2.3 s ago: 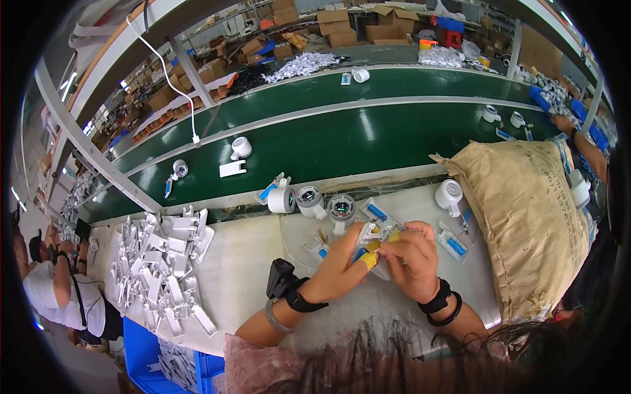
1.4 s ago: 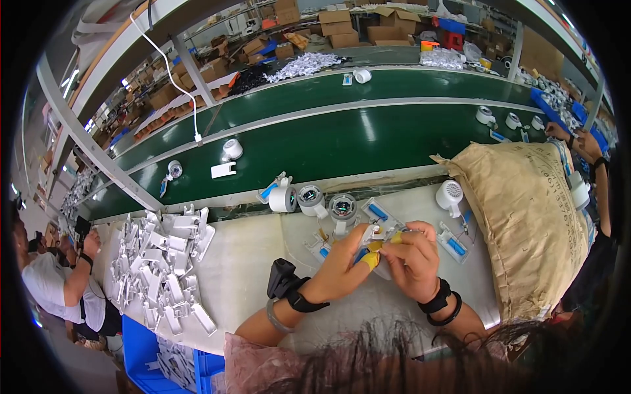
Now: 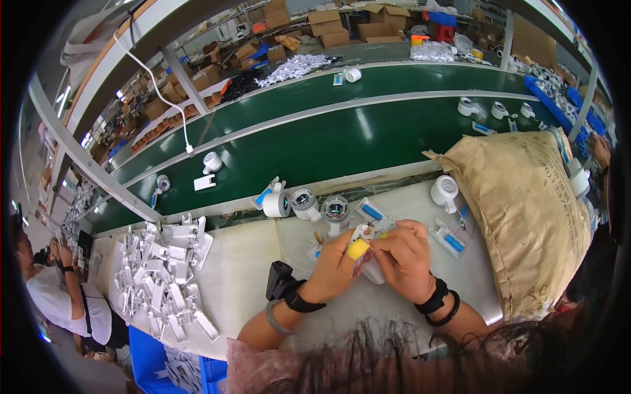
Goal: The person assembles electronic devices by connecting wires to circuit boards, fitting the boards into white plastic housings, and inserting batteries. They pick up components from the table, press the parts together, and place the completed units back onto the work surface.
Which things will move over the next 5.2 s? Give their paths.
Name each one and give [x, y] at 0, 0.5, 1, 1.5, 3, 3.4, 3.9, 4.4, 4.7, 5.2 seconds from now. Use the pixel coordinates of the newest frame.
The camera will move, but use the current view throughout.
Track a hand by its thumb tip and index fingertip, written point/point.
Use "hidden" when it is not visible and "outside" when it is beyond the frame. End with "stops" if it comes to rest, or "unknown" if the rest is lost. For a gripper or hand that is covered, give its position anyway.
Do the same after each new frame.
white mini fan with wired battery handle: [365, 248] [288, 156] [250, 151] stops
white mini fan with wired battery handle: [447, 215] [447, 215] [448, 220] [441, 209] [378, 257] [320, 273] [315, 278] [315, 277] [315, 279] [330, 283]
left hand: [360, 243]/[370, 234] [282, 135]/[282, 129] [441, 252]/[453, 238] [419, 220]/[436, 213] [387, 271]/[389, 228] [326, 277]/[332, 255] [324, 285]/[322, 268] [319, 284]/[321, 274] [315, 279]/[317, 276] [328, 280]/[333, 276]
right hand: [375, 249]/[374, 244] [366, 262]/[356, 251] [363, 286]/[357, 275] [363, 285]/[356, 275] [390, 259]/[385, 277] [339, 307]/[327, 288] [349, 307]/[345, 298] [344, 305]/[348, 299] [344, 305]/[350, 298] [351, 290]/[355, 283]

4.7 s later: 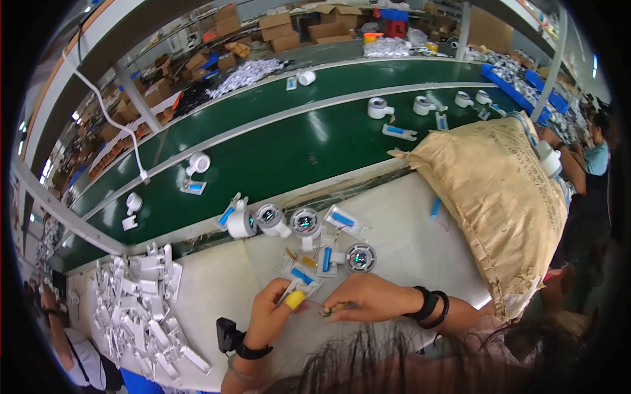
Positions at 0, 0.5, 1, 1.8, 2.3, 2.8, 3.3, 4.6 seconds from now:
white mini fan with wired battery handle: [298, 297] [315, 299] [314, 298] [324, 298] [323, 300] [325, 296] [315, 300] [319, 298]
left hand: [297, 296]/[298, 292] [310, 296]/[315, 290] [306, 292]/[315, 278] [325, 310]/[324, 282] [325, 314]/[325, 284] [325, 312]/[324, 282] [304, 294]/[316, 275] [327, 311]/[318, 279]
right hand: [333, 319]/[337, 311] [336, 302]/[340, 295] [341, 290]/[338, 286] [343, 300]/[337, 298] [341, 300]/[336, 299] [339, 298]/[338, 297] [342, 293]/[341, 294] [339, 299]/[335, 300]

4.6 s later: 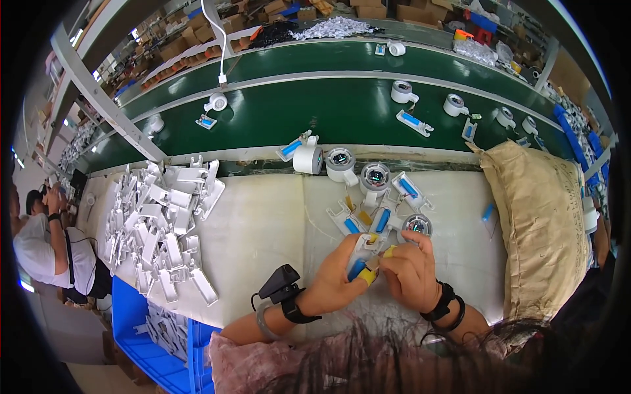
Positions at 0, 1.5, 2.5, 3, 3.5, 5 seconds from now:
white mini fan with wired battery handle: [365, 257] [369, 260] [359, 265] [379, 244] [383, 242] [385, 242]
left hand: [366, 273]/[369, 239] [371, 274]/[375, 241] [333, 249]/[360, 242] [347, 241]/[352, 230] [348, 244]/[349, 235] [359, 253]/[362, 240]
right hand: [384, 265]/[384, 264] [385, 265]/[385, 264] [367, 281]/[378, 227] [383, 261]/[399, 217] [389, 253]/[399, 220] [397, 252]/[405, 215]

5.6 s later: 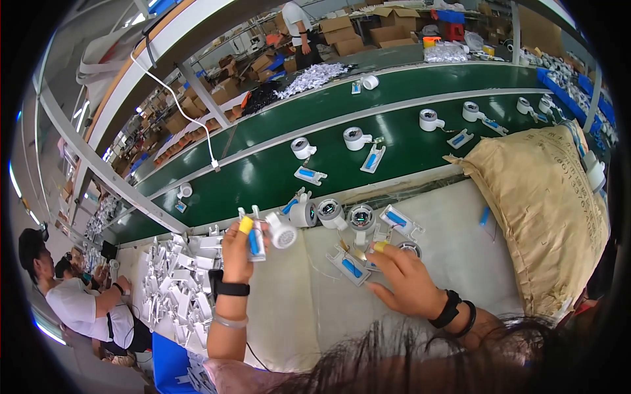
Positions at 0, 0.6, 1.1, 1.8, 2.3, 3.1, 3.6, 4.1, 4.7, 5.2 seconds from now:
white mini fan with wired battery handle: [267, 234] [199, 203] stops
white mini fan with wired battery handle: [307, 162] [297, 168] [299, 162] [354, 307] [358, 287] [356, 306] [356, 304] [358, 303] [357, 304] [351, 312]
left hand: [249, 220]/[259, 223] [289, 177]/[285, 176] [300, 147]/[303, 146] [373, 288]/[382, 277] [354, 265]/[362, 261] stops
right hand: [373, 288]/[372, 255] [377, 288]/[368, 269] [382, 287]/[374, 271] [380, 284]/[377, 266] [381, 274]/[379, 268] [376, 300]/[368, 292] [373, 300]/[367, 293] [372, 300]/[367, 292] [373, 300]/[367, 292] [371, 311]/[367, 305]

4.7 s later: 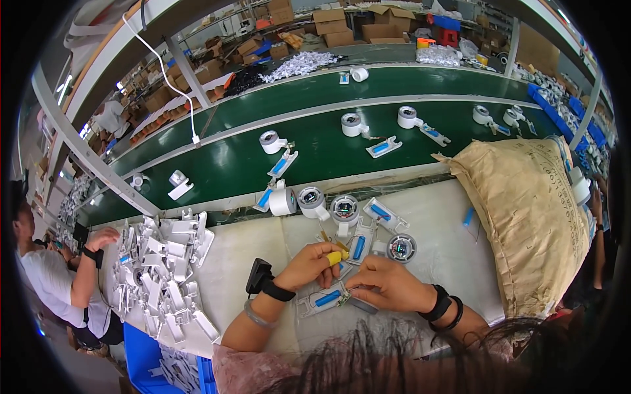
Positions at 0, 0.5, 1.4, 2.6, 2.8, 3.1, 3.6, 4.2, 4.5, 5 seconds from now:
white mini fan with wired battery handle: [340, 298] [334, 307] [575, 185] hidden hidden hidden hidden hidden hidden hidden
white mini fan with wired battery handle: [277, 154] [277, 154] [277, 154] [256, 162] [241, 164] [245, 179] [316, 283] [335, 271] [319, 269] [327, 266]
left hand: [335, 258]/[345, 256] [337, 256]/[345, 256] [342, 252]/[351, 254] [271, 171]/[260, 169] [259, 164]/[253, 161] [240, 164]/[240, 159] [321, 282]/[326, 258] [310, 274]/[306, 252] [305, 273]/[307, 254] [315, 272]/[316, 252]
right hand: [356, 295]/[351, 287] [355, 307]/[350, 300] [582, 183]/[585, 184] [326, 339]/[317, 333] [330, 328]/[319, 319] [334, 291]/[326, 282] [334, 278]/[320, 253] [336, 285]/[329, 284] [339, 284]/[335, 276] [334, 269]/[332, 264]

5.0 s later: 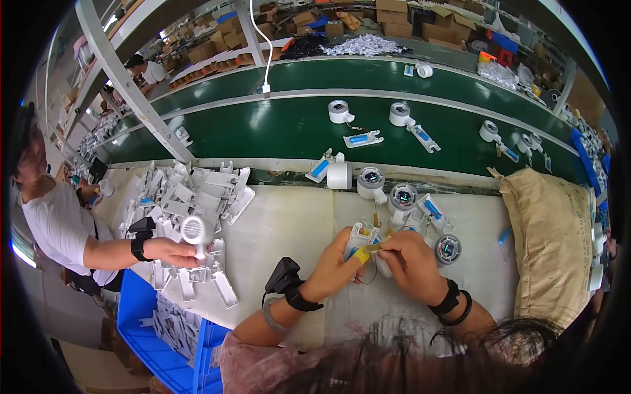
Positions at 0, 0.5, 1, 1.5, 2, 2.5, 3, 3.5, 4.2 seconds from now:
left hand: [362, 254]/[367, 233] [367, 263]/[375, 239] [368, 265]/[377, 244] [367, 266]/[375, 249] [372, 263]/[377, 245] [376, 265]/[377, 243] [370, 267]/[378, 248] [372, 271]/[379, 248] [376, 267]/[380, 246]

